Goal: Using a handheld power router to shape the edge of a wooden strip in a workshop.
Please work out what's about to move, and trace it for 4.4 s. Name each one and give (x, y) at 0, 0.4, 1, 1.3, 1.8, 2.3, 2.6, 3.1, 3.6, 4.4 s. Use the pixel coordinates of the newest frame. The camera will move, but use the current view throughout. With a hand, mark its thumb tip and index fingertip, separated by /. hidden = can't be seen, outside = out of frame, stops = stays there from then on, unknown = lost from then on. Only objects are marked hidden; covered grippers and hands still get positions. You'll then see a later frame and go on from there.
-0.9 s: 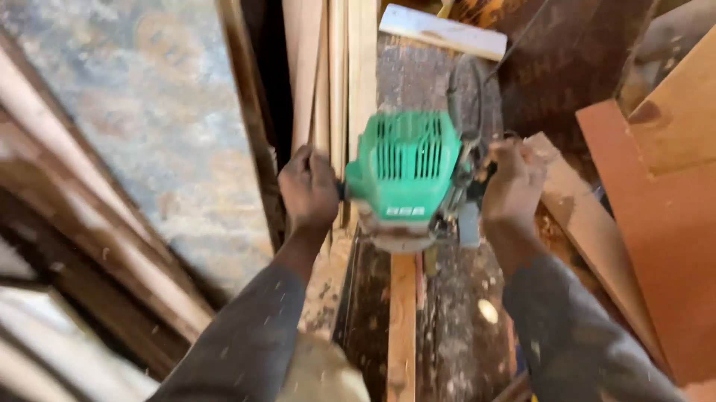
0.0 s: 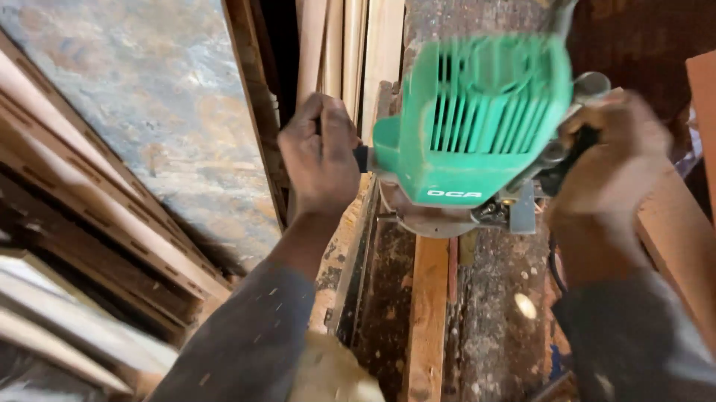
green power router: (470, 134) (484, 130) (481, 118) (480, 137) (481, 116) (470, 128) (483, 115) (488, 108) (475, 141) (478, 102)
left hand: (333, 96)/(350, 131) (323, 91)/(345, 127) (330, 86)/(356, 124) (336, 94)/(362, 134) (330, 72)/(356, 121) (335, 99)/(338, 118) (329, 68)/(356, 119) (328, 65)/(359, 115) (336, 85)/(359, 129) (325, 70)/(357, 120)
right hand: (602, 107)/(586, 123) (641, 89)/(616, 119) (611, 98)/(599, 108) (617, 103)/(597, 132) (623, 85)/(604, 104) (592, 92)/(592, 102) (635, 74)/(625, 109) (636, 69)/(612, 95) (601, 92)/(596, 121) (632, 69)/(611, 95)

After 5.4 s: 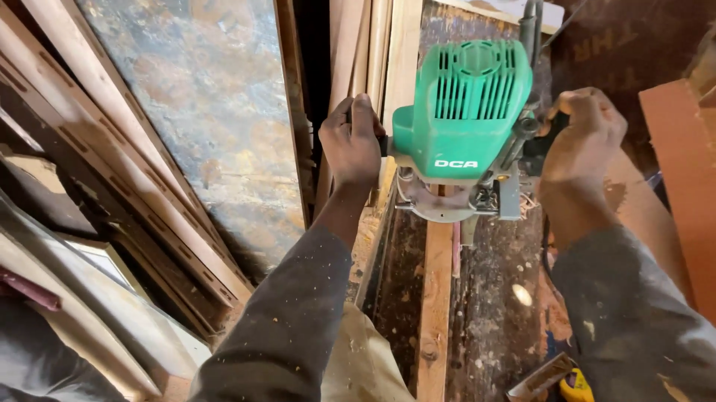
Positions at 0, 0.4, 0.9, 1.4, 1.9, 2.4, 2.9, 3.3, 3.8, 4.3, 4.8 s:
green power router: (464, 125) (473, 116) (451, 141) (469, 152) (453, 157) (451, 153) (461, 163) (456, 147) (459, 147) (458, 133) (469, 115)
left hand: (362, 98)/(378, 131) (370, 93)/(386, 124) (362, 117)/(379, 149) (366, 131)/(383, 158) (363, 128)/(379, 154) (345, 138)/(366, 152) (357, 136)/(367, 158) (351, 129)/(366, 151) (364, 127)/(374, 149) (357, 102)/(367, 124) (354, 85)/(362, 117)
right hand: (568, 100)/(557, 118) (567, 105)/(557, 115) (556, 117)/(545, 136) (565, 130)/(565, 153) (554, 134)/(551, 151) (559, 134)/(565, 143) (562, 140)/(546, 159) (564, 124)/(547, 143) (549, 131)/(545, 149) (549, 103)/(541, 130) (580, 84)/(565, 110)

